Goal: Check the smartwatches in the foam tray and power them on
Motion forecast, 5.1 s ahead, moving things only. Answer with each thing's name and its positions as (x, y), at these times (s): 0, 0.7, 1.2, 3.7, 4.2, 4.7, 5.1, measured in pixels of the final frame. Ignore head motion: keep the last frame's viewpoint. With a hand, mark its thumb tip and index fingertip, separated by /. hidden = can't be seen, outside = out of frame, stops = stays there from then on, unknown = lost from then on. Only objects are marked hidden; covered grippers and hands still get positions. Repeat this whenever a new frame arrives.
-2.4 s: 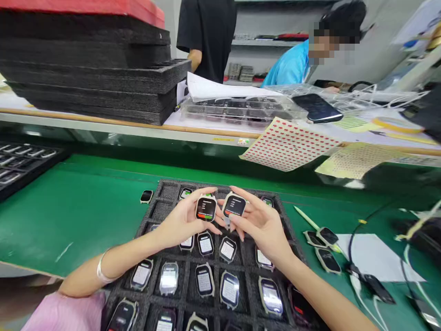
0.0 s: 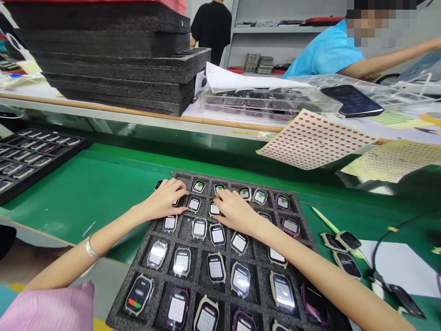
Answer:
silver smartwatch: (194, 204) (205, 181) (214, 187) hidden hidden (185, 183) (221, 200)
silver smartwatch: (215, 209) (239, 202) (250, 201) hidden hidden (240, 205) (244, 204)
left hand: (187, 207)/(189, 196) (207, 194)/(206, 176) (217, 203)/(223, 178) unknown
right hand: (216, 216)/(217, 207) (234, 215)/(232, 188) (251, 196)/(243, 185) unknown

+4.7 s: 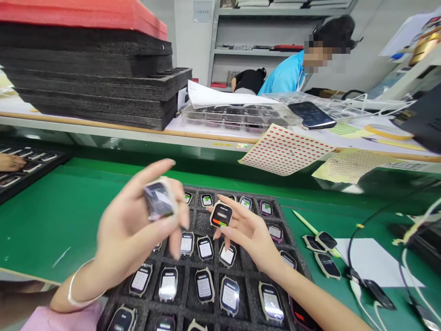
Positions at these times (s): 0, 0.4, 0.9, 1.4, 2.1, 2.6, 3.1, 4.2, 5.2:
silver smartwatch: (160, 200) (202, 211) (202, 211) (201, 209) (201, 208) (200, 207) (199, 208) (186, 210) (182, 219)
silver smartwatch: (221, 215) (226, 213) (230, 216) (227, 213) (229, 220) (225, 216) (227, 222) (205, 219) (202, 218)
left hand: (187, 212)/(182, 169) (214, 227)/(216, 193) (207, 221)/(213, 189) (212, 212)/(212, 187) (211, 223)/(212, 186) (209, 221)/(211, 186) (212, 211)/(213, 189) (191, 220)/(191, 192) (232, 234)/(226, 219)
right hand: (222, 225)/(219, 195) (224, 218)/(222, 195) (228, 216)/(224, 199) (227, 224)/(225, 194) (227, 218)/(222, 201) (223, 225)/(221, 197) (229, 217)/(220, 202) (207, 229)/(199, 209) (249, 228)/(250, 214)

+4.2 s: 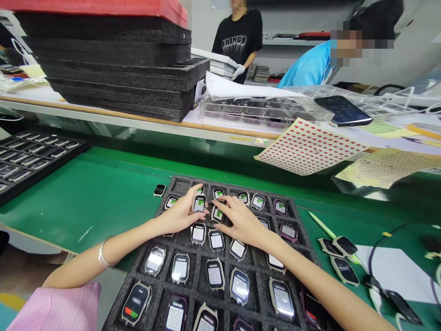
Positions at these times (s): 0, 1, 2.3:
silver smartwatch: hidden (243, 222) (229, 200)
silver smartwatch: (263, 223) (269, 221) (263, 201)
left hand: (206, 213)/(206, 186) (245, 231)/(238, 215) (236, 207)/(241, 190)
right hand: (219, 223)/(212, 203) (263, 226)/(265, 213) (269, 193)/(256, 188)

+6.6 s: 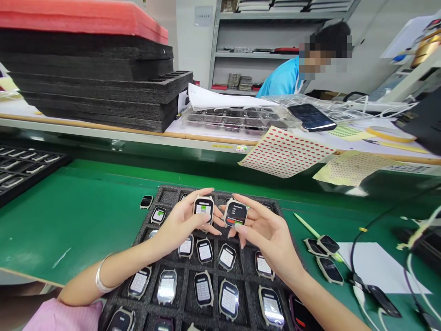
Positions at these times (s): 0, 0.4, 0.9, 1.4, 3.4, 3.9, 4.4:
silver smartwatch: (203, 210) (204, 209) (200, 211) (203, 210) (227, 226) stops
silver smartwatch: (236, 213) (237, 215) (234, 219) (235, 219) (247, 230) stops
silver smartwatch: hidden hidden hidden hidden (276, 269) (276, 269) (281, 255)
black foam tray: (211, 279) (211, 279) (211, 279) (211, 279) (211, 281) (213, 260) (213, 260)
left hand: (215, 212)/(215, 189) (219, 219)/(215, 188) (214, 206)/(215, 191) (219, 218)/(213, 186) outside outside/(275, 293) (289, 277)/(283, 253)
right hand: (236, 223)/(234, 194) (243, 216)/(234, 196) (238, 226)/(231, 201) (232, 233)/(231, 200) unknown

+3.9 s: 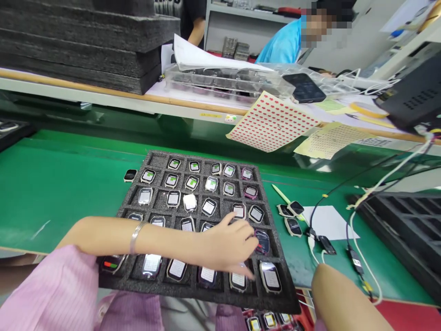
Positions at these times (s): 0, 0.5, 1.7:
silver smartwatch: (256, 214) (260, 214) (220, 185)
left hand: (254, 274)/(251, 243) (264, 232)/(261, 215) (220, 202)/(224, 180)

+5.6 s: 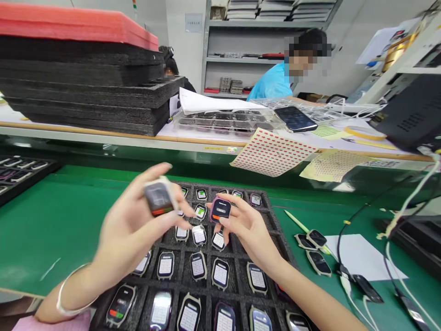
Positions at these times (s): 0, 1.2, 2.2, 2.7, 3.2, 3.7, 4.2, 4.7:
silver smartwatch: (160, 198) (192, 209) (194, 213) (241, 231) (271, 249) hidden hidden hidden
purple smartwatch: (221, 210) (222, 214) (228, 220) (261, 219) (262, 220) (262, 220) hidden hidden
silver smartwatch: (219, 240) (219, 240) (219, 240) (219, 240) (219, 240) (219, 242) (217, 215) (205, 204)
silver smartwatch: (253, 246) (253, 246) (253, 246) (253, 246) (253, 246) (253, 246) (264, 224) (235, 204)
left hand: (185, 213)/(178, 174) (205, 216)/(201, 187) (206, 222)/(203, 189) (252, 252)/(251, 220) (284, 272)/(272, 241) (212, 248)/(216, 236) (219, 221)/(219, 205) (213, 208)/(218, 198)
right hand: (221, 218)/(218, 195) (227, 214)/(219, 197) (225, 235)/(223, 199) (259, 224)/(255, 210) (285, 219)/(274, 209) (251, 255)/(252, 241) (266, 237)/(243, 205) (233, 214)/(229, 193)

